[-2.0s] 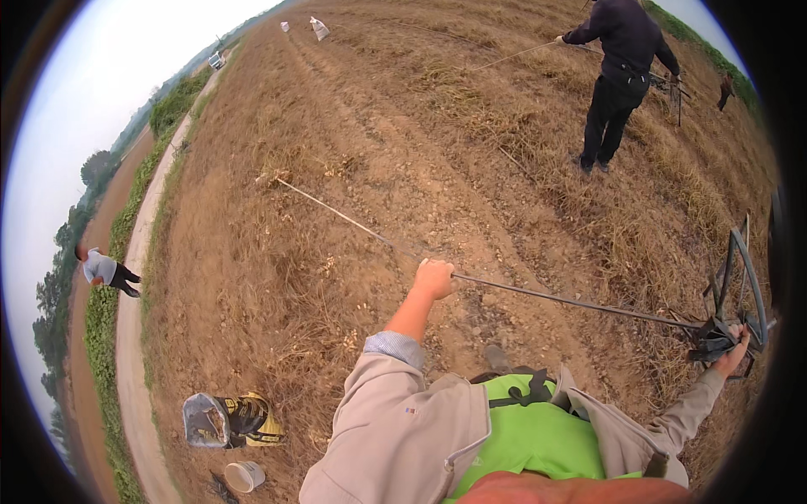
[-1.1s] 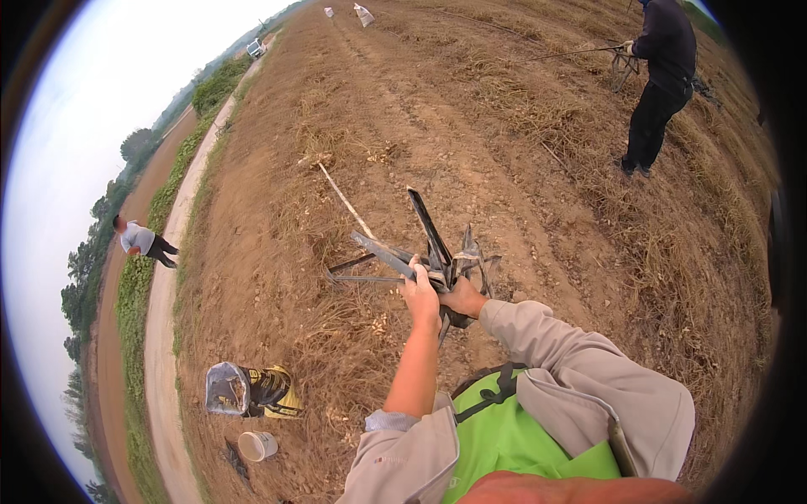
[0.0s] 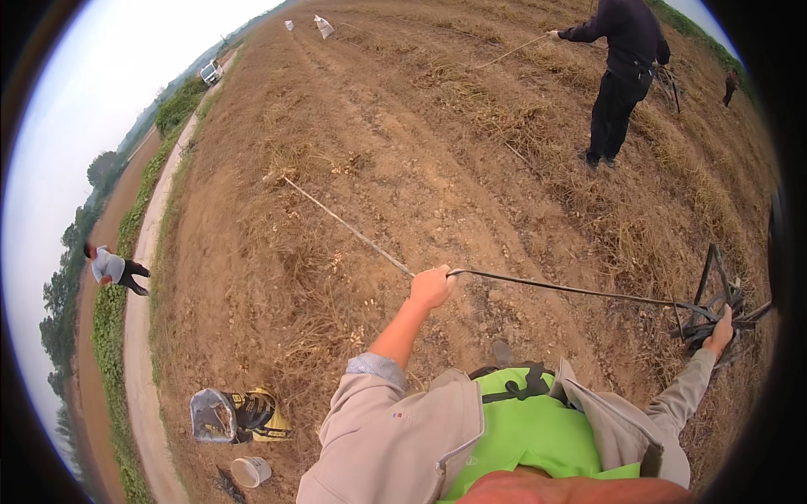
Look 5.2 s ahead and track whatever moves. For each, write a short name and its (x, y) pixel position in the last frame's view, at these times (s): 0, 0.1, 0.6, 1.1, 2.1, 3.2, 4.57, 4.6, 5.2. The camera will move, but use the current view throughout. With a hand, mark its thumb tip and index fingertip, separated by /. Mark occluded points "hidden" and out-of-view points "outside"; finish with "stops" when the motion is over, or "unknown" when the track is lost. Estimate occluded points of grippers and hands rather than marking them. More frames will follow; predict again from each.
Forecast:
bundle of black irrigation tape: (711, 324) (690, 287) (466, 244) (418, 276) (392, 277) (376, 295) (375, 302) (377, 303) (384, 293)
left hand: (456, 276)/(445, 275) (445, 264)/(437, 261) (410, 265)/(413, 260) (391, 262)/(399, 251) (423, 315)/(391, 296) (390, 305)/(375, 289) (368, 306)/(367, 300) (370, 304)/(367, 299) (380, 286)/(367, 288)
right hand: (728, 303)/(721, 319) (688, 276)/(685, 299) (450, 259)/(467, 267) (412, 287)/(403, 283) (392, 299)/(387, 295) (393, 321)/(390, 313) (390, 294)/(395, 287) (391, 294)/(393, 288) (404, 335)/(394, 285)

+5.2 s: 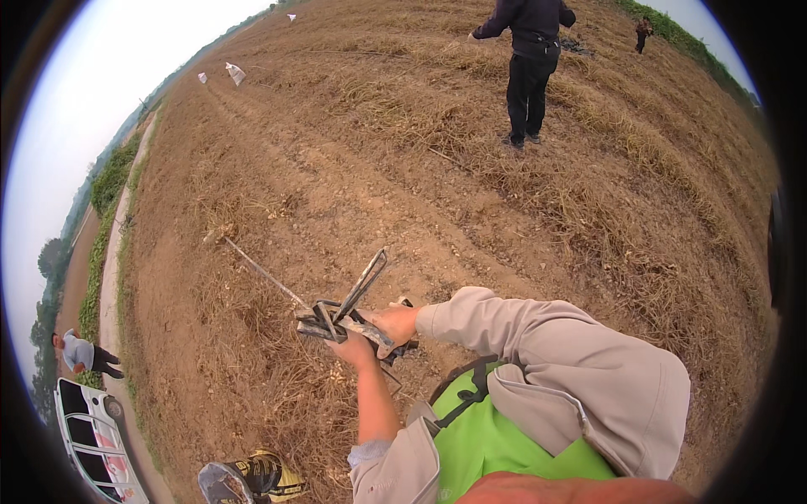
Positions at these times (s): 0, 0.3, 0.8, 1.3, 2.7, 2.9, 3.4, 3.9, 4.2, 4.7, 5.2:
bundle of black irrigation tape: (349, 323) (347, 316) (355, 302) (379, 320) (345, 262) (341, 272) (311, 209) (325, 215) (311, 222) (282, 209) (288, 240)
left hand: (343, 317)/(331, 323) (344, 309)/(332, 306) (367, 313)/(353, 297) (371, 366)/(358, 358) (327, 330)/(323, 331) (290, 302)/(286, 303) (313, 226)/(317, 234) (296, 248)/(296, 247) (267, 213)/(263, 213) (278, 231)/(283, 233) (239, 229)/(236, 230)
right hand: (382, 358)/(357, 312) (380, 353)/(356, 310) (370, 316)/(363, 296) (402, 307)/(395, 303) (346, 266)/(338, 256) (344, 261)/(333, 254) (320, 217)/(324, 212) (321, 208)/(309, 204) (316, 217)/(316, 215) (289, 203)/(295, 201) (288, 228)/(289, 228)

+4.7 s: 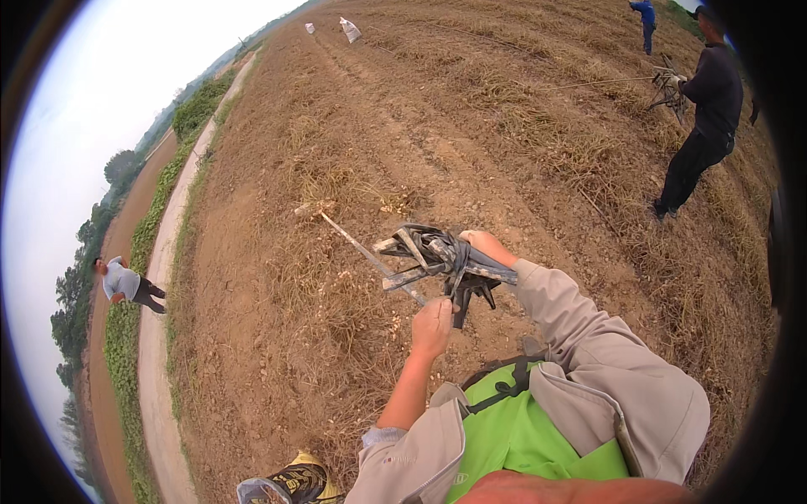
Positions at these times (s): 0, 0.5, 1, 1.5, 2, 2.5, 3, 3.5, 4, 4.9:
bundle of black irrigation tape: (450, 260) (447, 302) (466, 259) (454, 264) (465, 266) (466, 263) (476, 243) (464, 252) (470, 289) (471, 295)
left hand: (447, 300)/(448, 298) (377, 262)/(371, 261) (438, 310)/(438, 303) (418, 259)/(404, 262) (439, 290)/(440, 279) (418, 249)/(409, 245) (448, 295)/(442, 283) (426, 247)/(418, 244) (429, 301)/(428, 295) (416, 257)/(411, 254)
right hand: (458, 251)/(463, 246) (452, 288)/(450, 285) (478, 258)/(475, 251) (466, 265)/(467, 262) (479, 269)/(468, 254) (476, 262)/(477, 259) (494, 244)/(489, 231) (481, 253)/(483, 250) (493, 272)/(483, 267) (482, 280)/(479, 277)

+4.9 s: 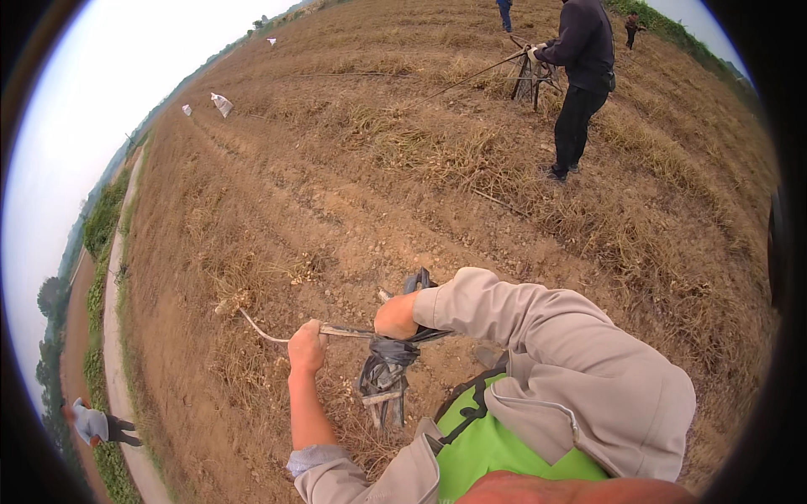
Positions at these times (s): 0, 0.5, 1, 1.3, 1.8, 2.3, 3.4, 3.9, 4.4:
bundle of black irrigation tape: (393, 348) (388, 282) (363, 278) (377, 316) (378, 290) (377, 322) (405, 332) (393, 319) (382, 318)
left hand: (328, 332)/(323, 330) (374, 357)/(376, 361) (369, 332)/(368, 332) (375, 358)/(373, 354) (356, 321)/(350, 326) (357, 348)/(356, 352) (334, 335)/(328, 335) (383, 368)/(383, 363) (366, 336)/(354, 335)
right hand: (398, 332)/(394, 329) (393, 283)/(387, 278) (387, 282)/(388, 281) (389, 300)/(379, 301) (397, 292)/(398, 290) (395, 308)/(388, 308) (408, 326)/(406, 323) (398, 309)/(390, 307) (398, 311)/(398, 308)

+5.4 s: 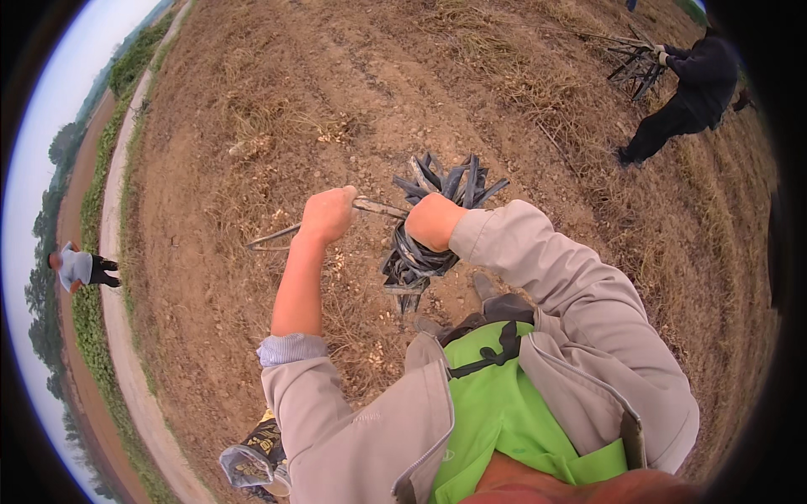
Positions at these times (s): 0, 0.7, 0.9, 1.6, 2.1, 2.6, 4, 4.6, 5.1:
bundle of black irrigation tape: (425, 242) (432, 206) (426, 250) (426, 189) (439, 219) (411, 186) (364, 248) (330, 286) (337, 291)
left hand: (354, 212)/(348, 206) (380, 255)/(378, 253) (360, 221)/(347, 223) (388, 243)/(385, 234) (378, 207)/(369, 204) (385, 201)/(384, 208) (338, 261)/(350, 243) (282, 311)/(290, 285) (296, 308)/(307, 285)
right hand: (434, 231)/(433, 228) (444, 211)/(432, 194) (444, 235)/(442, 230) (438, 199)/(438, 187) (448, 222)/(451, 220) (416, 190)/(419, 185) (390, 267)/(392, 259) (399, 168)/(397, 172) (347, 135)/(327, 157)

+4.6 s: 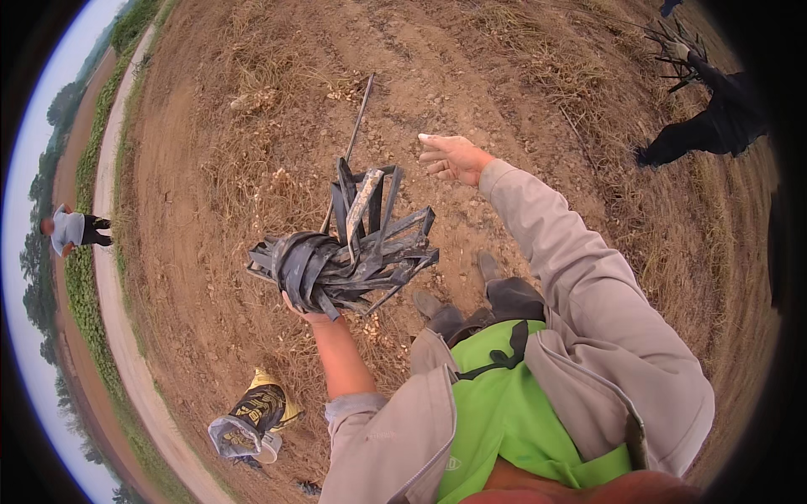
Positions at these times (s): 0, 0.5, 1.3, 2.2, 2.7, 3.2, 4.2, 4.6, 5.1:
bundle of black irrigation tape: (334, 258) (342, 265) (315, 257) (314, 259) (310, 252) (315, 240) stops
left hand: (281, 285)/(291, 255) (297, 283)/(310, 257) (274, 265)/(285, 233) (269, 270)/(283, 235) (271, 255)/(284, 232) (280, 239)/(293, 222) (276, 252)/(283, 229) (272, 258)/(278, 234) (270, 268)/(277, 241)
right hand: (424, 137)/(420, 140) (376, 94)/(348, 117) (363, 238)/(365, 233) (365, 227)/(351, 230) (359, 234)/(354, 229) (355, 236)/(356, 229) (320, 222)/(321, 209) (310, 223)/(303, 197) (344, 262)/(347, 269)

